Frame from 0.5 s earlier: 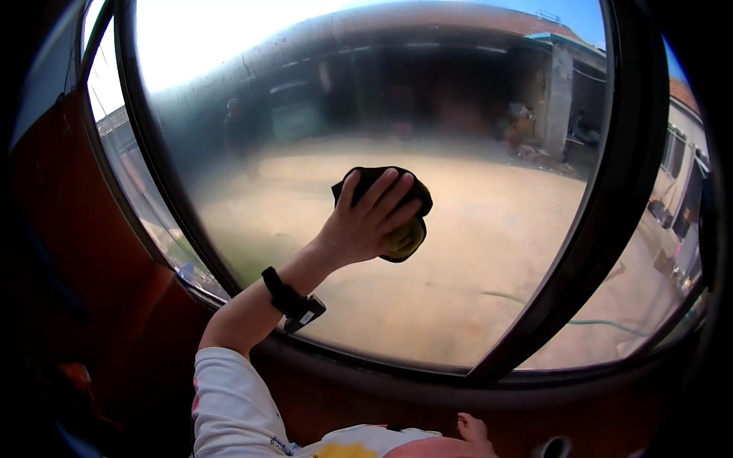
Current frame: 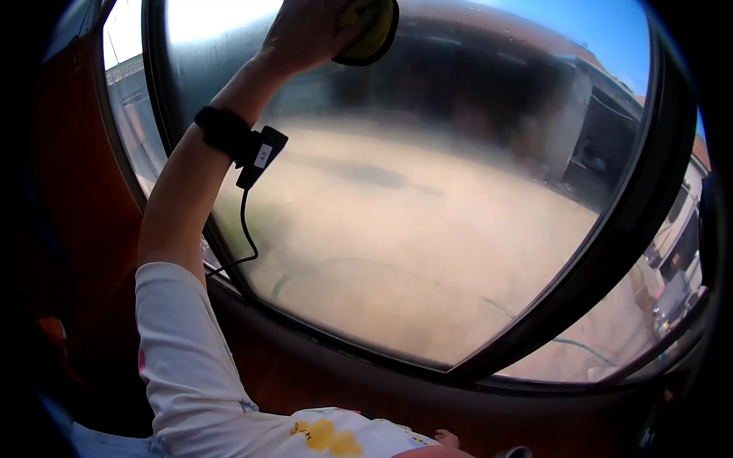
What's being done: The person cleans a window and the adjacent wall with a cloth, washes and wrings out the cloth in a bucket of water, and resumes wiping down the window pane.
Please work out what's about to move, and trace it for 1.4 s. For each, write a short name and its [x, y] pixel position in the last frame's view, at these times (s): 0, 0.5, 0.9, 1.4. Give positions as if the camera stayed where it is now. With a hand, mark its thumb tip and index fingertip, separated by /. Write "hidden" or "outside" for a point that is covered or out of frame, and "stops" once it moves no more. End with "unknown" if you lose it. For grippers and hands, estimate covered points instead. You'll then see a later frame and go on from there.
yellow and black cloth: [362, 25] [336, 195] [337, 218] [289, 77]
left hand: [372, 4]/outside [353, 209]/[356, 182] [346, 225]/[357, 209] [297, 58]/[278, 17]
right hand: [437, 436]/[439, 432] outside/[427, 456] [426, 429]/[427, 425] [402, 430]/[402, 429]

